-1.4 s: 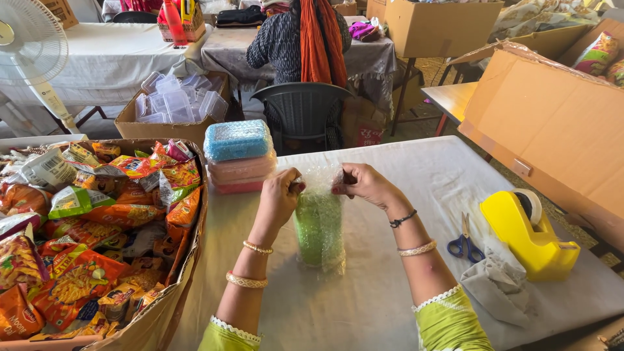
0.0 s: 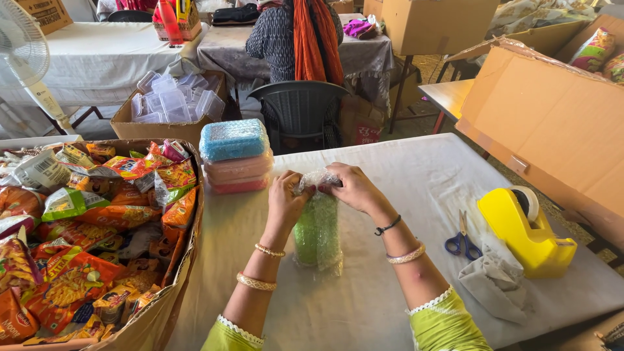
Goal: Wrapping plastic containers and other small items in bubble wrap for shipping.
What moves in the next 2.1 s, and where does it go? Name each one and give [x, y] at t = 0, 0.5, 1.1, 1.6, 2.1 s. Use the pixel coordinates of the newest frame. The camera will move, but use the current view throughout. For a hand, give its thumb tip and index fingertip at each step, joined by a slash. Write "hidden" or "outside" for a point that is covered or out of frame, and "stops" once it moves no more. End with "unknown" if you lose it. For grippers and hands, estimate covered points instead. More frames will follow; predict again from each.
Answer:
left hand: [313, 188]/[305, 182] [311, 187]/[302, 181] [311, 185]/[300, 177] [305, 178]/[300, 172] [299, 171]/[295, 170]

